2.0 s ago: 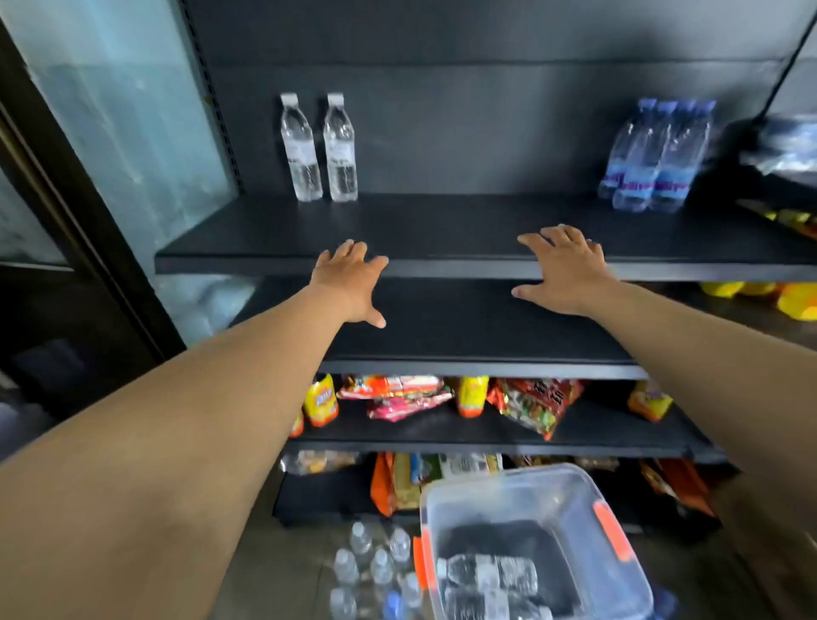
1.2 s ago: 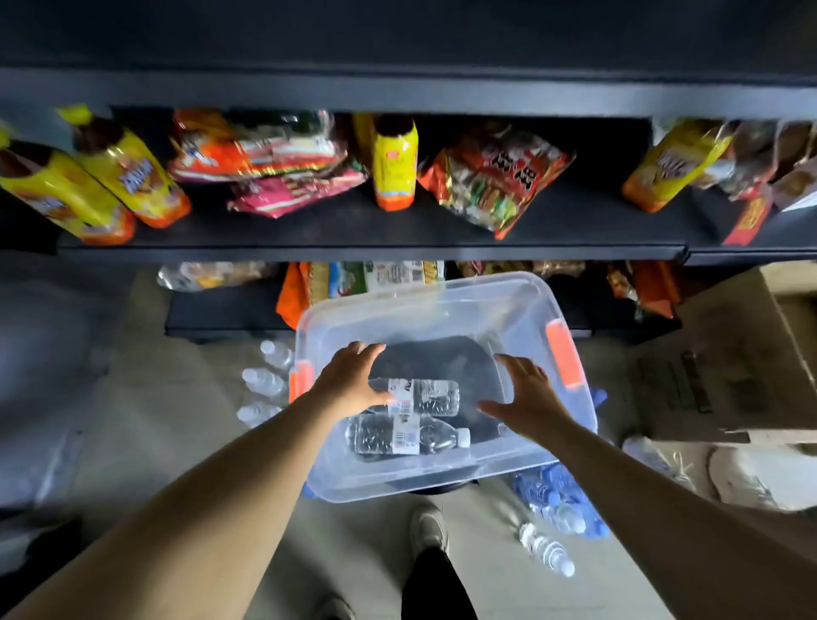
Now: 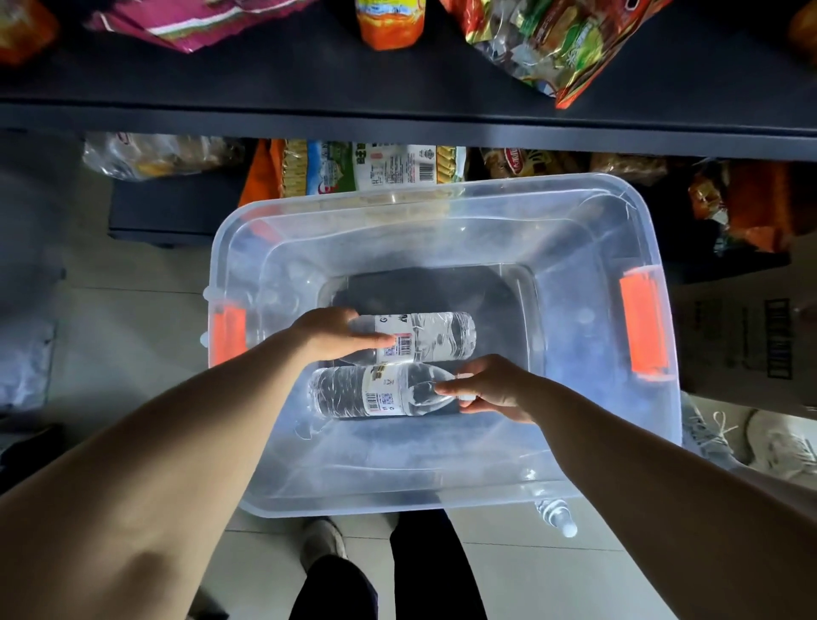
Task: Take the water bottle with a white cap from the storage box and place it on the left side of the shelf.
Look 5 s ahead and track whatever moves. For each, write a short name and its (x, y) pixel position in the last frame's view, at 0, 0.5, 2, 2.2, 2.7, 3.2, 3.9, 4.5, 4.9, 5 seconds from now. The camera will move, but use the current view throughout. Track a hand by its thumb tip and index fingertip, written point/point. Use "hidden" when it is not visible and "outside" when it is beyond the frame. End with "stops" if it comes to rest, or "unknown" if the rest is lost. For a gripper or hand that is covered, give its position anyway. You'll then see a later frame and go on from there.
white-capped clear water bottle: (387, 390) (451, 380) hidden hidden hidden hidden hidden hidden hidden hidden
left hand: (402, 343)/(370, 333) (398, 323)/(368, 329) unknown
right hand: (435, 391)/(440, 386) (496, 359)/(506, 359) unknown

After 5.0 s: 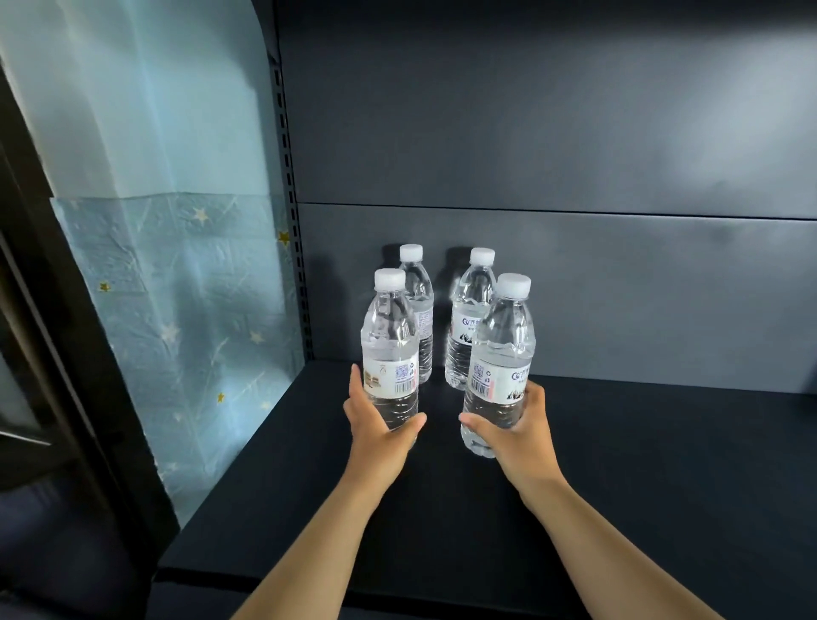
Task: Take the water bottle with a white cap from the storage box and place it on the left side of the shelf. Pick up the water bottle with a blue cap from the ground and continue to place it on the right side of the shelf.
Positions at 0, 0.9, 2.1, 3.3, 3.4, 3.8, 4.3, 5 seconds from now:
white-capped clear water bottle: (391, 358) (410, 361) (404, 352) (402, 337) (402, 336) (411, 343) stops
white-capped clear water bottle: (499, 366) (484, 361) (482, 362) (472, 342) (474, 342) (481, 350) stops
left hand: (424, 418)/(362, 363) (425, 425)/(398, 373) (423, 413)/(386, 358) (413, 395)/(381, 355) (413, 397)/(380, 361) (477, 416)/(443, 335) outside unknown
right hand: (455, 421)/(495, 382) (463, 413)/(493, 369) (451, 422)/(494, 380) (454, 403)/(480, 367) (465, 407)/(497, 364) (741, 436)/(734, 330) outside unknown

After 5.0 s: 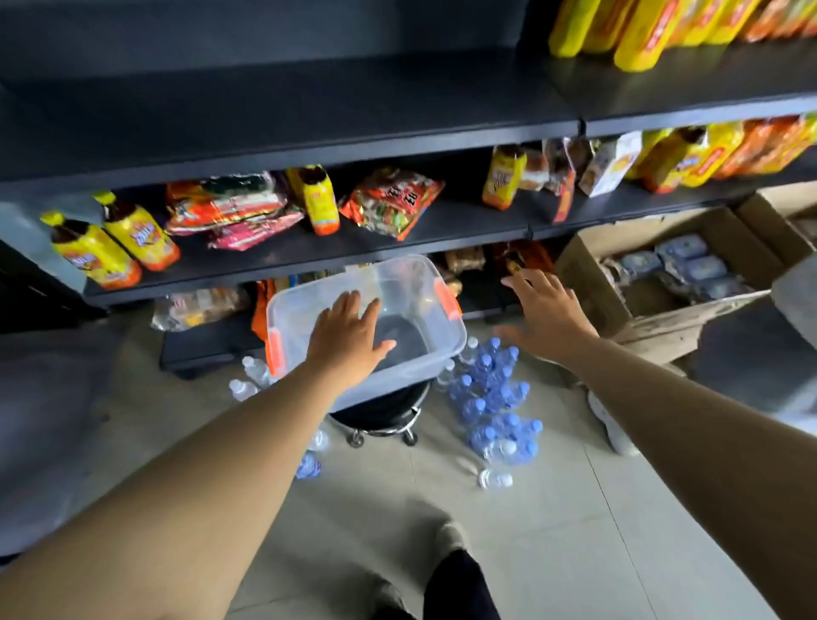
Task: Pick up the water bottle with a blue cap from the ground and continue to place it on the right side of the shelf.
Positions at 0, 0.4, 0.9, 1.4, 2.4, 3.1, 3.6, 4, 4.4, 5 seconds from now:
blue-capped water bottle: hidden (488, 437) (488, 437) (484, 436) (511, 443) outside outside outside outside outside
blue-capped water bottle: hidden (531, 448) (531, 448) (524, 452) (567, 450) outside outside outside outside outside
left hand: (396, 338)/(378, 295) (479, 422)/(461, 387) (493, 442)/(471, 420) (493, 447)/(485, 424) (526, 443)/(508, 417) outside outside outside outside outside
right hand: (498, 331)/(509, 279) (567, 413)/(574, 372) (552, 444)/(558, 422) (514, 460)/(521, 440) (559, 445)/(568, 432) outside outside outside outside outside

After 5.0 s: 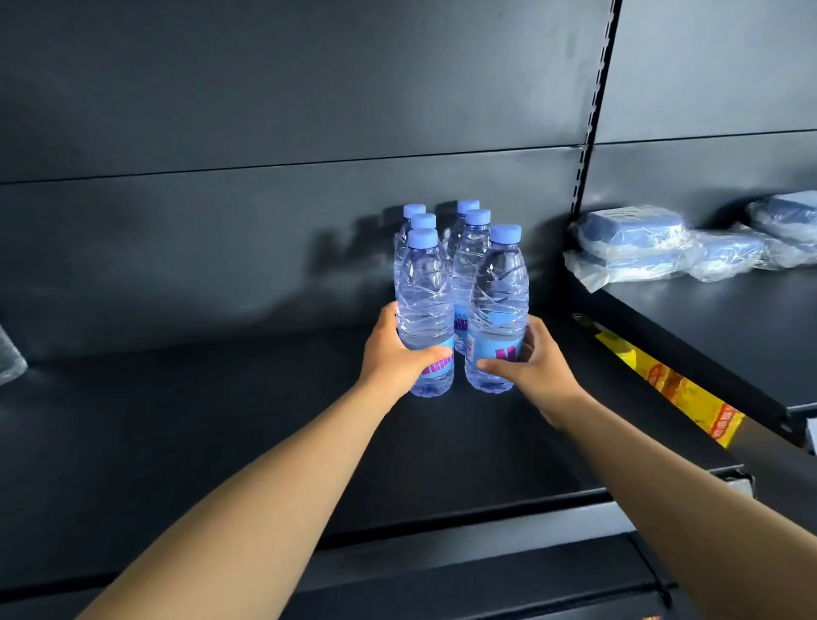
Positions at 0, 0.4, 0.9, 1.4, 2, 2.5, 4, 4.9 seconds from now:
blue-capped water bottle: (425, 313) (427, 312) (427, 309) (413, 265) stops
blue-capped water bottle: (497, 311) (491, 307) (490, 306) (477, 270) stops
left hand: (448, 354)/(418, 307) (447, 366)/(418, 314) (450, 368)/(415, 318) (448, 464)/(435, 347) unknown
right hand: (477, 366)/(505, 323) (473, 364)/(502, 326) (475, 366)/(501, 328) (592, 438)/(604, 352) unknown

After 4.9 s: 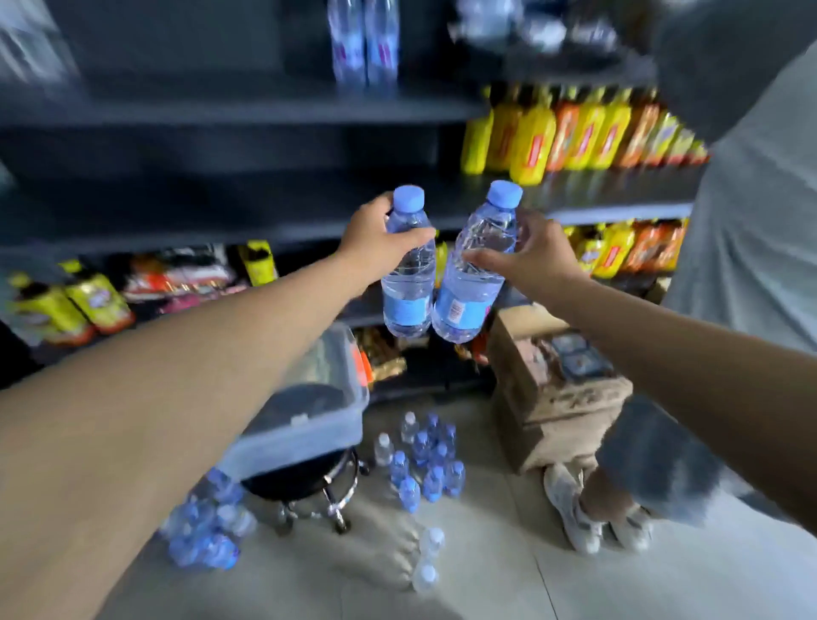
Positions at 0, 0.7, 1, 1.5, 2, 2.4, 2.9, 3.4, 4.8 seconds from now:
blue-capped water bottle: (408, 265) outside outside (350, 24) (349, 25) (349, 26) (351, 27) (351, 24) hidden
blue-capped water bottle: (476, 265) outside outside (385, 20) (382, 24) (381, 23) (382, 21) (382, 21) hidden
left hand: (433, 233)/(418, 212) outside outside outside (372, 29)/(349, 13) (364, 55)/(342, 26) (363, 63)/(342, 31) (363, 66)/(340, 32) (390, 386)/(392, 336)
right hand: (469, 254)/(485, 231) outside outside (375, 22)/(391, 14) (377, 65)/(393, 37) (376, 69)/(396, 39) (376, 68)/(396, 40) (381, 67)/(405, 38) (453, 380)/(464, 336)

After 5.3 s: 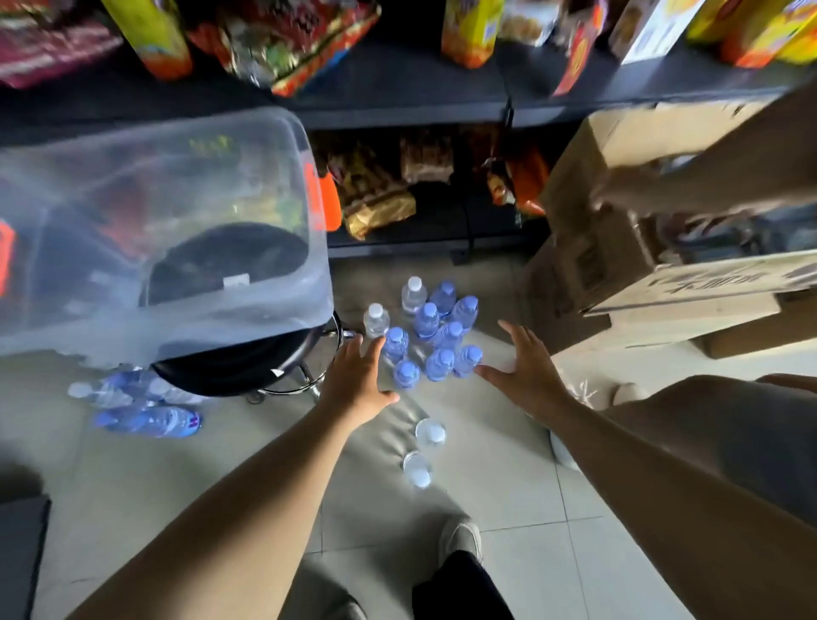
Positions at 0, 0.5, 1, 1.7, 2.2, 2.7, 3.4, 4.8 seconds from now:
blue-capped water bottle: (439, 364) (430, 385) (427, 394) hidden hidden hidden hidden hidden
left hand: (399, 391)/(380, 332) (412, 389)/(406, 361) (407, 380)/(404, 359) (188, 130)/(169, 29) unknown
right hand: (476, 370)/(495, 328) (430, 376)/(445, 347) (436, 361)/(443, 351) unknown

